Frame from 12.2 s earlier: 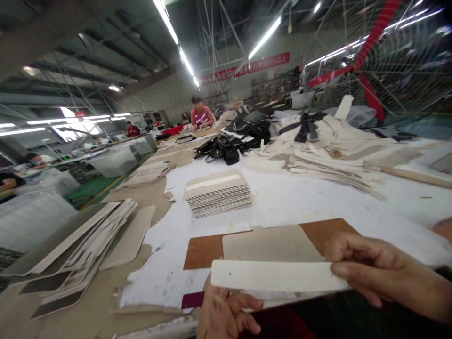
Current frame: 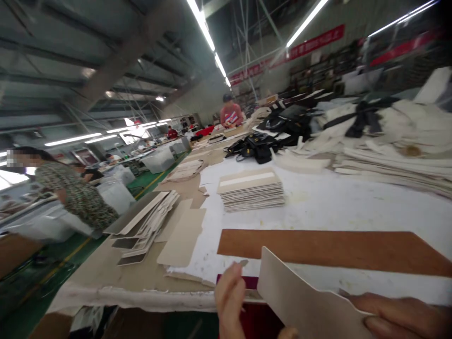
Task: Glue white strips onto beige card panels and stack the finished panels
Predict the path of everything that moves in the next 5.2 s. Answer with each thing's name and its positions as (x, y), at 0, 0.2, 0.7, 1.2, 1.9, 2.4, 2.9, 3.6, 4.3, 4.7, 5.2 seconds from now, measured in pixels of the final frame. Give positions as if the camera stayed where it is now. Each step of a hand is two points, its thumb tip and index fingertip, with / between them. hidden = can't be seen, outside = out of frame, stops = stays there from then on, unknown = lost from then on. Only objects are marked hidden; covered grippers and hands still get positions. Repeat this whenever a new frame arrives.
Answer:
beige card panel: hidden hidden (319, 267) (307, 260) (306, 257) stops
amber glue bottle with green nozzle: hidden hidden hidden outside outside outside outside outside outside (420, 258) (438, 261)

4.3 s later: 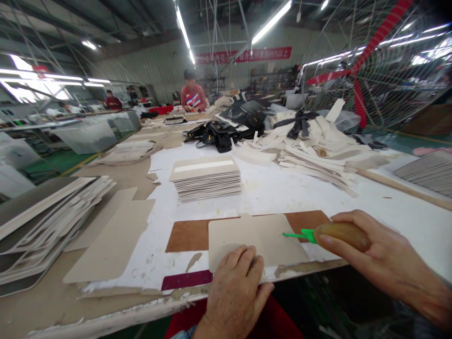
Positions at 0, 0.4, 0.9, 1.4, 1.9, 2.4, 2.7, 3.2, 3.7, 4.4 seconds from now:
amber glue bottle with green nozzle: (341, 236) (326, 230) (334, 230) (323, 227) (330, 230) (328, 225) (337, 229) (280, 228) (264, 227) (264, 226)
left hand: (271, 284)/(264, 261) (269, 284)/(263, 262) (269, 285)/(263, 261) (267, 284)/(263, 262) (270, 285)/(264, 262) (269, 285)/(264, 262) (271, 283)/(263, 263) (276, 288)/(262, 270) stops
right hand: (322, 235)/(329, 225) (308, 228)/(314, 222) (316, 229)/(321, 224) (308, 224)/(312, 221) (310, 229)/(316, 225) (310, 222)/(316, 218) (318, 227)/(326, 225) (264, 228)/(270, 223) (251, 230)/(257, 224) (252, 228)/(256, 222)

